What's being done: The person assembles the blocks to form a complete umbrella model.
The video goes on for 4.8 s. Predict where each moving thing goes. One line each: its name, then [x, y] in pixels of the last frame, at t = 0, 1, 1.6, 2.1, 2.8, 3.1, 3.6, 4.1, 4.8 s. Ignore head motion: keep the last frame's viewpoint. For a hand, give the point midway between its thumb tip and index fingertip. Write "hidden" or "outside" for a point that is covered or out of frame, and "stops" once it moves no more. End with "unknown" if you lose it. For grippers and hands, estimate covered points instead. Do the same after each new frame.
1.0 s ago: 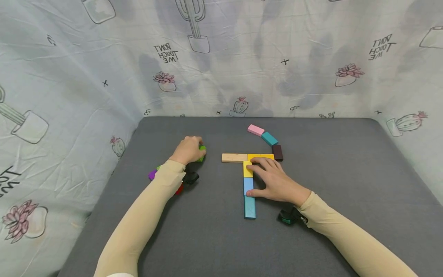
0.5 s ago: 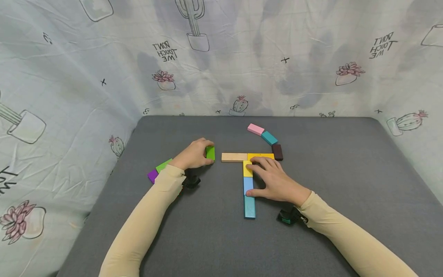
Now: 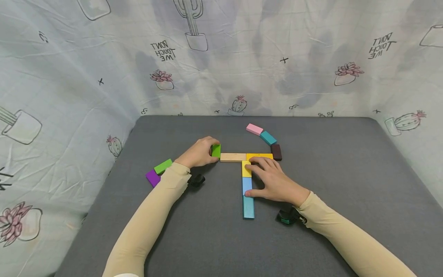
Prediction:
left hand: [217, 152] [218, 152] [218, 152] [199, 153] [177, 160] [174, 161] [170, 167] [168, 170] [164, 165]

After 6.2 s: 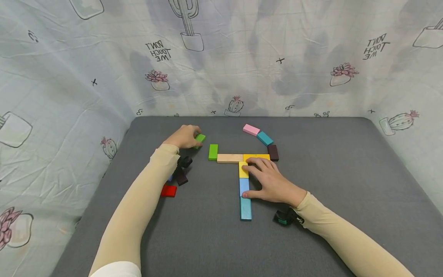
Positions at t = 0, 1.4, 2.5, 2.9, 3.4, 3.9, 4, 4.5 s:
green block: [200, 138] [221, 137] stops
left hand: [200, 139] [221, 136] [222, 137] [222, 137] [222, 137] [222, 137] [221, 136] [193, 143]

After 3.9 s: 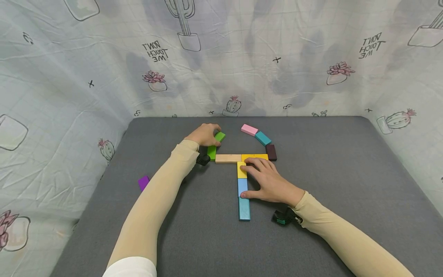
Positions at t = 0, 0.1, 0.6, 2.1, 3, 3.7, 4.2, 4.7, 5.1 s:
dark brown block: [179, 179] [179, 179] [179, 179] [184, 174] [207, 138] [230, 126] [233, 126] stops
left hand: [219, 137] [219, 136] [191, 143] [183, 175] [207, 140] [229, 126] stops

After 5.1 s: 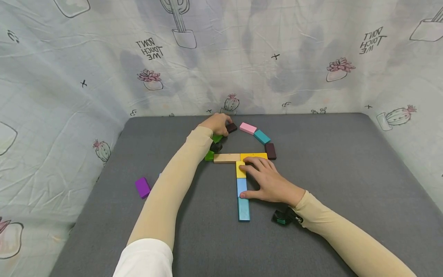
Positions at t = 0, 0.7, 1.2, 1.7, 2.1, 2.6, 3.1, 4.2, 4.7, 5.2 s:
left hand: [228, 128] [227, 128] [229, 128] [241, 125] [241, 126] [240, 127] [236, 127] [222, 121] [185, 141] [156, 172]

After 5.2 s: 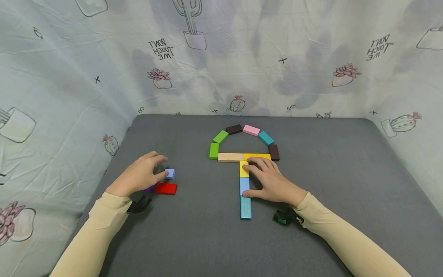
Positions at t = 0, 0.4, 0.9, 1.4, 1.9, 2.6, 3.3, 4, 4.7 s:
red block: [166, 189] [166, 189] [168, 192] [191, 207] [218, 226] [231, 235] [240, 235] [242, 233] [242, 232]
left hand: [163, 168] [160, 186] [162, 194] [185, 210] [212, 230] [230, 239] [239, 238] stops

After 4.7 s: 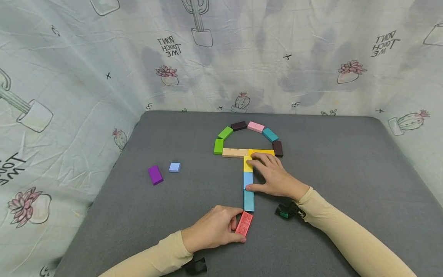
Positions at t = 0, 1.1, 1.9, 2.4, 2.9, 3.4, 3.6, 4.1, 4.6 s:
purple block: [156, 175] [156, 175] [156, 173] [156, 173] [166, 175] [195, 189] [203, 196] [222, 215] [228, 222]
left hand: [244, 229] [155, 170] [152, 175] [152, 175] [163, 176] [194, 190] [204, 197] [223, 216] [229, 224]

